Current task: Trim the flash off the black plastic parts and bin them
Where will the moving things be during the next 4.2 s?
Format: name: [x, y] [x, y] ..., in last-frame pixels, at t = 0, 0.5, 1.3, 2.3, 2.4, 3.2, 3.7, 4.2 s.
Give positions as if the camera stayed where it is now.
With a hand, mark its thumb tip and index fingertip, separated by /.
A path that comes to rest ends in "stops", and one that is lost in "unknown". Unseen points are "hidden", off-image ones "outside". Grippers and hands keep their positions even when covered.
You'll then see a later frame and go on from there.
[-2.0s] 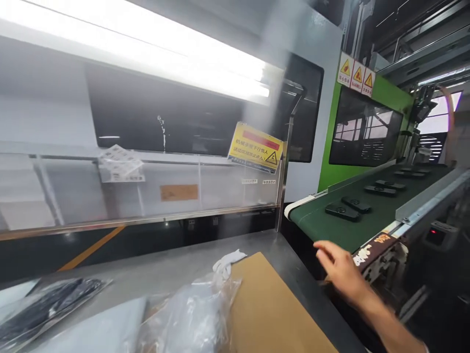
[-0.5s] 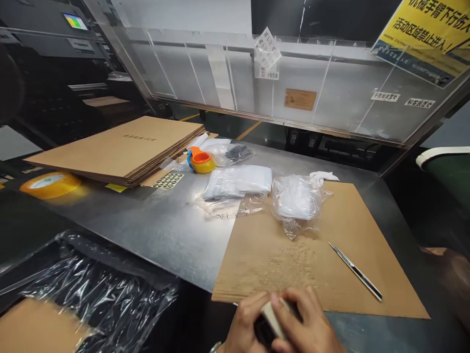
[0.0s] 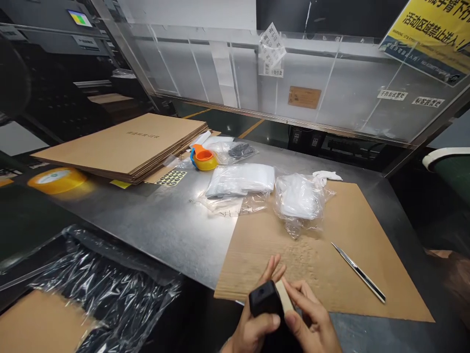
black plastic housing: [266, 306] [266, 305] [277, 328] [261, 297] [267, 296] [282, 326] [286, 339] [287, 337]
beige wedge-shaped block: [284, 299] [314, 307] [294, 302] [301, 297] [302, 296] [321, 268] stops
left hand: [273, 323]/[275, 267] [250, 266]/[272, 260] [263, 280]/[286, 277] [255, 265]/[267, 276] [258, 265]/[266, 268] [292, 327]/[295, 304] [297, 346]/[304, 322] [297, 341]/[299, 321]
right hand: [290, 318]/[281, 279] [312, 315]/[309, 287] [306, 314]/[292, 288] unknown

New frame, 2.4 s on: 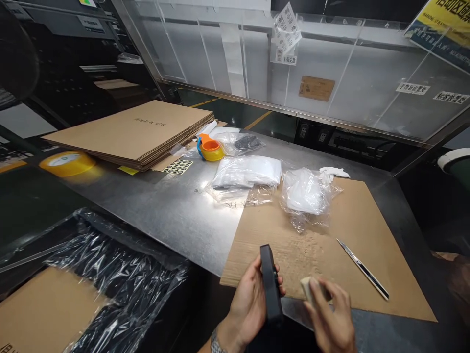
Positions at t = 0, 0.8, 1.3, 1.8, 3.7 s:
black plastic housing: [270, 286] [289, 314] [295, 324] [296, 321] [257, 269]
beige wedge-shaped block: [308, 289] [326, 263] stops
left hand: [265, 256]/[274, 260] [300, 318]/[301, 296] [305, 336]/[312, 314] [305, 332]/[305, 312] [243, 248]/[248, 234]
right hand: [313, 303]/[311, 284] [302, 300]/[295, 289] [312, 327]/[298, 309] [309, 316]/[300, 306] unknown

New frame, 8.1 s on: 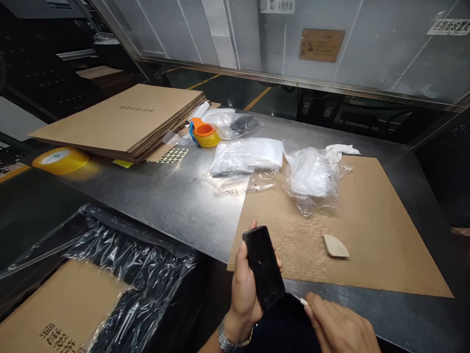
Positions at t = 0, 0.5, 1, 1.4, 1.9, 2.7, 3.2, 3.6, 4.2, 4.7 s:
black plastic housing: [264, 267] [269, 268] [275, 264] [291, 279] [293, 282] [300, 310] [290, 297] [289, 288] [299, 304] [299, 305]
utility knife: hidden [302, 303] [306, 320] [298, 304] [300, 300] [324, 269] [323, 284] [313, 302] [326, 261] [327, 264]
left hand: [246, 239]/[253, 224] [255, 239]/[259, 225] [262, 232]/[273, 222] [287, 245]/[302, 261] [288, 251]/[303, 269] [293, 267]/[320, 312] [282, 253]/[291, 248] [284, 252]/[291, 245] [291, 261]/[306, 267] [293, 262]/[299, 257]

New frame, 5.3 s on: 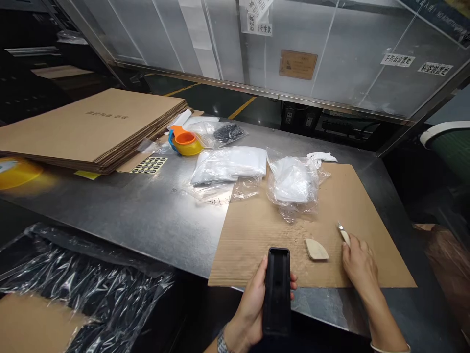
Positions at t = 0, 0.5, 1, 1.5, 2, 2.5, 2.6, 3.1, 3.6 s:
black plastic housing: [278, 292] [297, 269] [292, 251] [288, 235] stops
utility knife: [347, 241] [352, 254] stops
left hand: [269, 254]/[293, 274] [293, 245]/[288, 238] unknown
right hand: [346, 242]/[344, 237] [323, 278]/[312, 266] [284, 199]/[284, 197] [306, 189]/[306, 183] [288, 188]/[290, 184] [289, 192]/[290, 188] [287, 194]/[289, 189] [291, 190]/[292, 188] [300, 188]/[299, 194]

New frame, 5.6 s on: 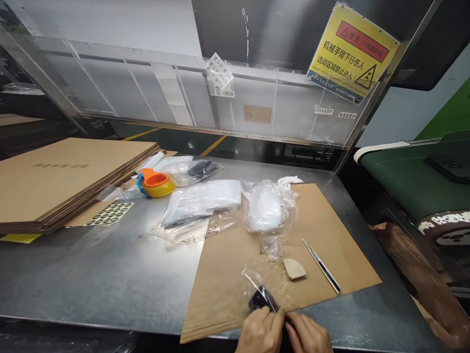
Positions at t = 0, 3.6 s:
black plastic housing: [452, 170] [255, 311]
left hand: [275, 317]/[282, 308] [263, 317]/[266, 286]

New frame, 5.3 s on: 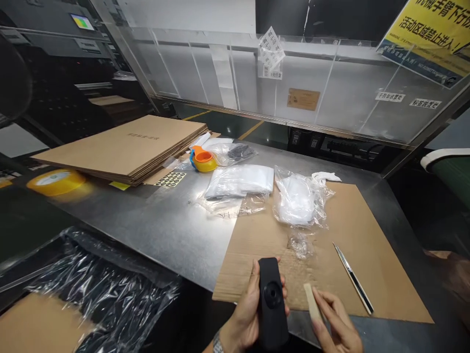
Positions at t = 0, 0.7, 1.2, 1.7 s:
black plastic housing: [272, 302] [278, 334] [272, 318] [259, 305]
beige wedge-shaped block: hidden [294, 296] [294, 307] [295, 317]
left hand: [259, 260]/[279, 258] [271, 277]/[296, 285] [266, 268]/[283, 269] [255, 267]/[269, 272]

